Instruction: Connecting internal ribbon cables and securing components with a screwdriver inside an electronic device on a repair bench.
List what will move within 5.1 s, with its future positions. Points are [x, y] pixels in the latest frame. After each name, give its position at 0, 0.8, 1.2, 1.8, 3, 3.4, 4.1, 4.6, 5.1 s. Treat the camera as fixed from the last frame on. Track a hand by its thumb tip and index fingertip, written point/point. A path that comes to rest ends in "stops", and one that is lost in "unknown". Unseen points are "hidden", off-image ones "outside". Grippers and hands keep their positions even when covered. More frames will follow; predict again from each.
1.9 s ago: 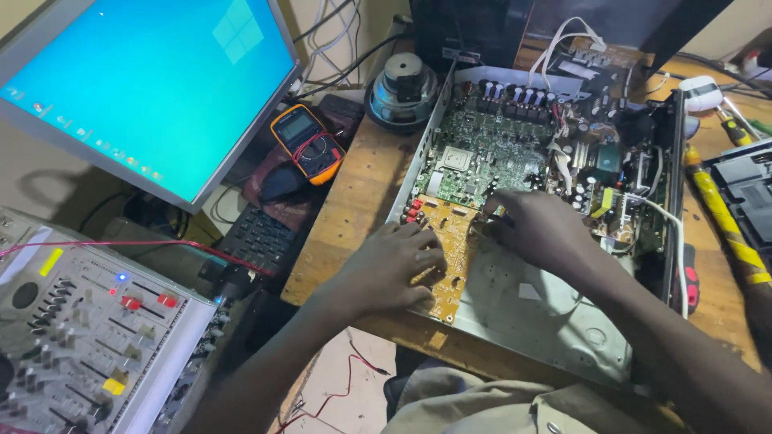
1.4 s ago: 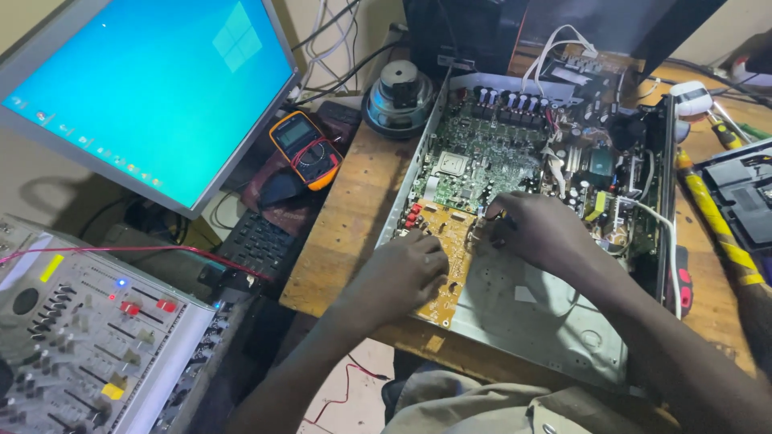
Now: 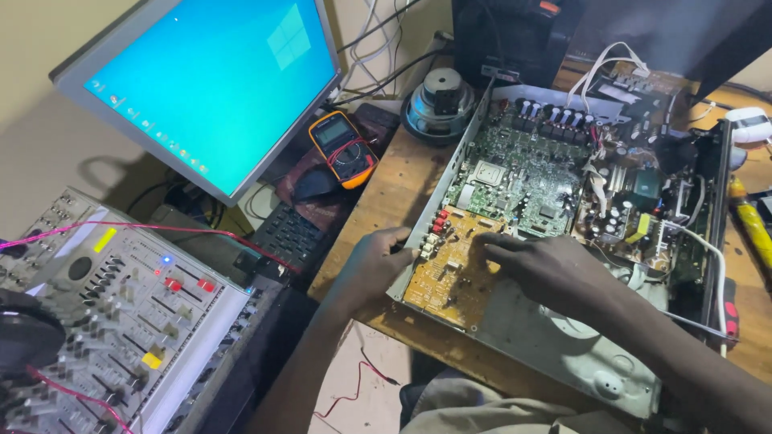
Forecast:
yellow and blue screwdriver: hidden hidden [560, 224] [574, 215] outside outside outside outside outside
orange circuit board: [454, 269] [454, 271] [460, 270] [463, 270] [467, 276] stops
left hand: [407, 250]/[418, 240] [437, 255]/[422, 216] [487, 296]/[470, 244] [476, 295]/[471, 249] [504, 285]/[512, 227] outside outside outside [567, 203]/[567, 210]
right hand: [517, 262]/[468, 247] [509, 265]/[487, 239] [546, 235]/[528, 206] [560, 228]/[545, 215] outside outside outside outside outside

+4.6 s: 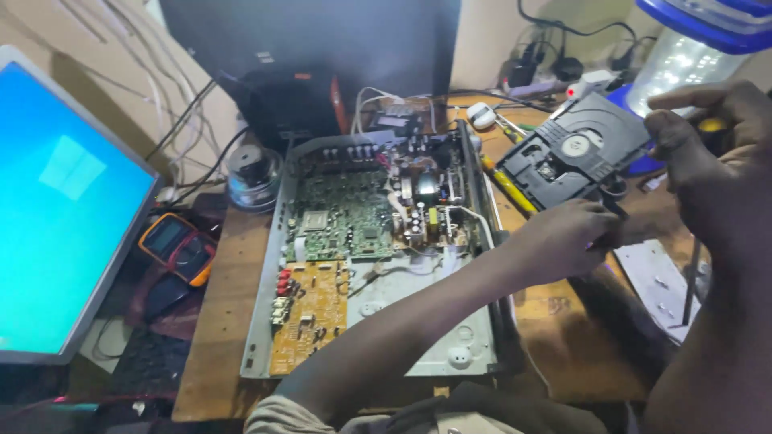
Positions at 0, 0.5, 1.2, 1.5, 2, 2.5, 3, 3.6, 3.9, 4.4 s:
yellow and blue screwdriver: [702, 199] [527, 178] [486, 187] [456, 250] [438, 258] [436, 257] [439, 253] [436, 261] [439, 258] [442, 255]
left hand: [601, 249]/[612, 242] [357, 231]/[361, 236] [338, 268]/[342, 280] [342, 268]/[343, 271] [343, 266]/[344, 266] [345, 267]/[348, 268] [341, 261]/[337, 264] [338, 265]/[338, 254] [329, 259]/[325, 249] [338, 262]/[329, 234]
right hand: [656, 116]/[660, 104] [471, 122]/[469, 122] [419, 140]/[421, 139] [371, 247]/[361, 247] [364, 251]/[355, 249] [359, 252]/[352, 247] [362, 248]/[357, 244] [353, 262]/[342, 254] [362, 277]/[343, 248] [366, 253]/[361, 247]

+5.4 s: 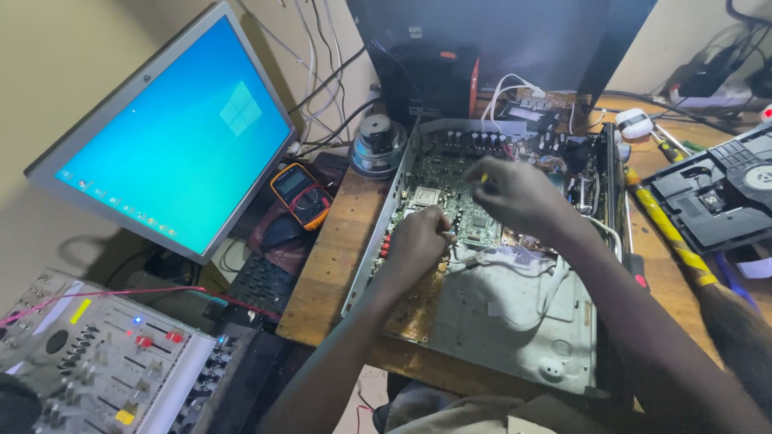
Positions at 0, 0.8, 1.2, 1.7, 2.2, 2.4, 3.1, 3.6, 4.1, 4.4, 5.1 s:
yellow and blue screwdriver: [489, 183] [464, 172] [463, 174] [461, 176] [462, 179] [463, 181] [463, 181] [459, 186] [422, 183] [417, 191] [427, 185]
left hand: [448, 236]/[449, 232] [434, 242]/[445, 247] [434, 241]/[446, 247] [436, 242]/[448, 245] [433, 244]/[446, 246] [432, 247]/[446, 247] [432, 246]/[447, 246] [433, 246]/[447, 247] [452, 233]/[445, 229] stops
right hand: [470, 195]/[464, 185] [448, 167]/[437, 163] [446, 168]/[436, 167] [444, 175]/[434, 174] [447, 179]/[437, 178] [448, 180]/[436, 181] [447, 180]/[437, 182] [446, 183]/[434, 187] [413, 181]/[383, 158] [404, 185]/[399, 161] [417, 165]/[406, 164]

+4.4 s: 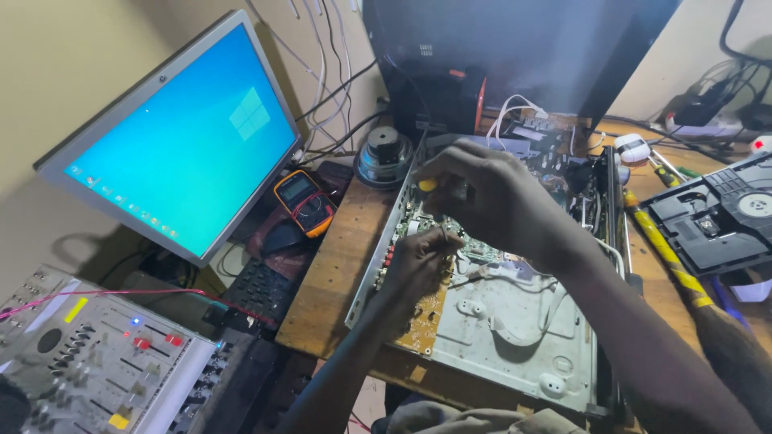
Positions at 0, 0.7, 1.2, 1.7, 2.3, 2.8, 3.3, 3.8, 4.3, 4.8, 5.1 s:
yellow and blue screwdriver: [437, 205] [446, 199] [454, 199] [452, 203] [449, 204] [456, 206] [457, 196] [451, 194] [464, 189] [476, 180] [609, 127]
left hand: [456, 247]/[464, 249] [456, 250]/[462, 250] [455, 250]/[463, 255] [453, 255]/[463, 262] [455, 262]/[464, 261] [453, 262]/[463, 261] [401, 286]/[384, 249] [390, 296]/[393, 256] [421, 260]/[400, 208] [412, 238]/[405, 202] [415, 227]/[412, 193]
right hand: [425, 199]/[420, 175] [437, 179]/[426, 178] [451, 183]/[430, 158] [443, 192]/[432, 154] [448, 191]/[451, 154] [448, 194]/[456, 161] [450, 191]/[457, 153] [443, 193]/[449, 150] [465, 185]/[468, 142] [474, 172]/[494, 133] [581, 136]/[609, 89]

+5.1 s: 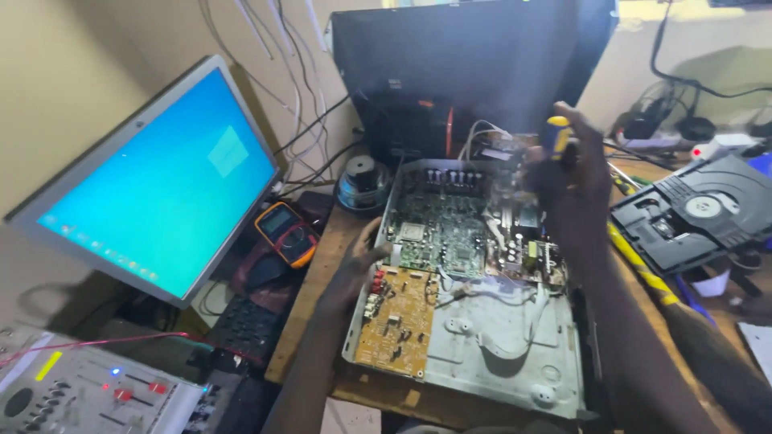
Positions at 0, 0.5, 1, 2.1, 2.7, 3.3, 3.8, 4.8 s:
yellow and blue screwdriver: [556, 147] [572, 201] [570, 206] [541, 170] [537, 182] [523, 192] [533, 184] [534, 188]
small motor with wires: [364, 181] [364, 181] [353, 174] [470, 167] [482, 172] stops
left hand: [393, 248]/[387, 215] [383, 252]/[383, 228] [374, 171]/[353, 164] [450, 164]/[473, 142] [472, 171]/[484, 149] [487, 186]/[487, 162] [479, 171]/[488, 151] [473, 170]/[481, 143]
right hand: [533, 155]/[552, 114] [550, 213]/[583, 201] [565, 228]/[585, 224] [484, 185]/[491, 169] [496, 178]/[500, 167] [500, 184]/[506, 182] [503, 177]/[501, 174] [500, 185]/[502, 168]

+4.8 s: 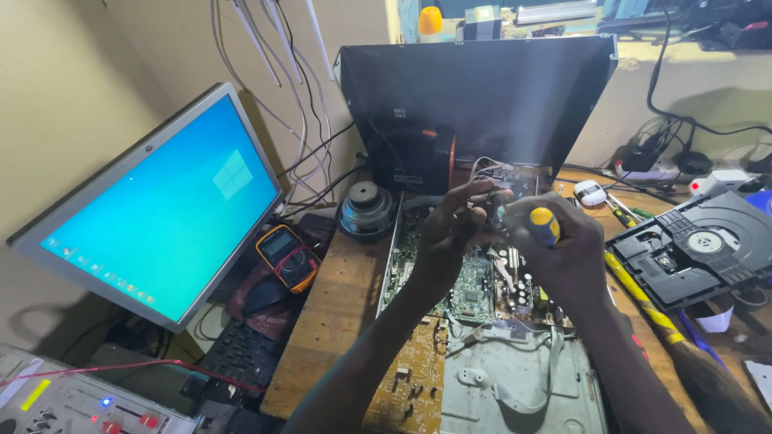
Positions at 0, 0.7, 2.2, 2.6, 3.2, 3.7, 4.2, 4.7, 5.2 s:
yellow and blue screwdriver: [545, 227] [550, 219] outside outside outside outside outside [576, 334] [666, 295]
black disc drive mechanism: [690, 251] [690, 251] [727, 250] [723, 250] [751, 242] outside [627, 280] [539, 404] [567, 421]
small motor with wires: [497, 215] [487, 241] hidden hidden hidden hidden hidden hidden hidden
left hand: [485, 208]/[491, 181] [470, 206]/[499, 220] [663, 351]/[674, 317] [689, 337]/[680, 303] [698, 284]/[662, 233] [650, 228]/[653, 205] [546, 292]/[547, 306] outside/[474, 422] [489, 414]/[499, 392]
right hand: [511, 222]/[513, 206] [505, 218]/[501, 203] [750, 312]/[768, 301] [744, 276]/outside outside outside [756, 279]/[762, 259] [574, 363]/[579, 349] [625, 311]/[615, 291]

